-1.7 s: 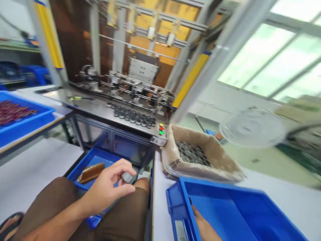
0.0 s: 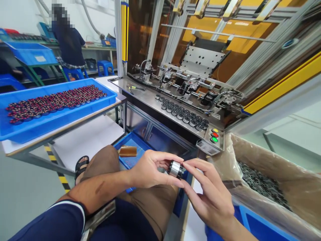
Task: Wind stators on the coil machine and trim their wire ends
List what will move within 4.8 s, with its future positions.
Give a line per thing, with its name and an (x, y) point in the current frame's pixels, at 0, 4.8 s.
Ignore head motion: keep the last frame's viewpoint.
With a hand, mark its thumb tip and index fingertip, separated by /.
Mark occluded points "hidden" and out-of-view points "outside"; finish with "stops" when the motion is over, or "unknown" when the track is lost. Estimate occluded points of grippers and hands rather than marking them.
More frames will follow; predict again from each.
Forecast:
left hand: (185, 188)/(183, 162) (165, 166)/(167, 142)
right hand: (184, 175)/(182, 163) (191, 156)/(190, 157)

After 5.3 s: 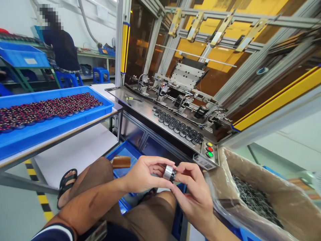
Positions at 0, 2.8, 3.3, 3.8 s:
silver stator core: (169, 173) (178, 188) (166, 187) (148, 183)
black plastic end cap: (174, 175) (173, 186) (161, 185) (144, 180)
black plastic end cap: hidden hidden (171, 191) (153, 186)
left hand: (174, 190)/(174, 165) (186, 213)/(185, 179) (173, 209)/(174, 178) (151, 208)/(158, 175)

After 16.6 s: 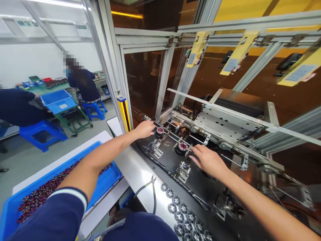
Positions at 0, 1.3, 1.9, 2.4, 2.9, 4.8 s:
copper-wound stator: (160, 131) (159, 131) (143, 143) (131, 164) (131, 164) hidden
copper-wound stator: (184, 145) (184, 147) (184, 147) (174, 147) (139, 173) hidden
copper-wound stator: (215, 170) (215, 170) (215, 170) (215, 170) (215, 170) (218, 184)
left hand: (153, 135)/(153, 132) (161, 133)/(161, 131) (145, 144)/(145, 148) (135, 165)/(134, 164) (133, 164)/(133, 155) (219, 192)/(218, 188)
right hand: (190, 157)/(187, 152) (180, 150)/(180, 147) (180, 150)/(181, 148) (170, 151)/(168, 150) (136, 174)/(136, 171) unknown

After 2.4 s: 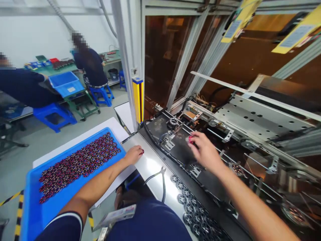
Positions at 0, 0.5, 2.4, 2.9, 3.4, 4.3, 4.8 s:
copper-wound stator: (191, 139) (149, 162) hidden hidden (150, 159) stops
copper-wound stator: (236, 169) (236, 169) (248, 186) (210, 213) (202, 208) (139, 158) (139, 158)
copper-wound stator: (296, 214) hidden hidden hidden hidden (145, 164) (145, 164)
left hand: (145, 153)/(144, 152) (143, 152)/(143, 144) (248, 195)/(248, 192) (205, 214)/(210, 204) (200, 215)/(200, 184) (136, 163)/(133, 152) (136, 174)/(132, 160)
right hand: (187, 144)/(184, 143) (145, 162)/(146, 159) unknown

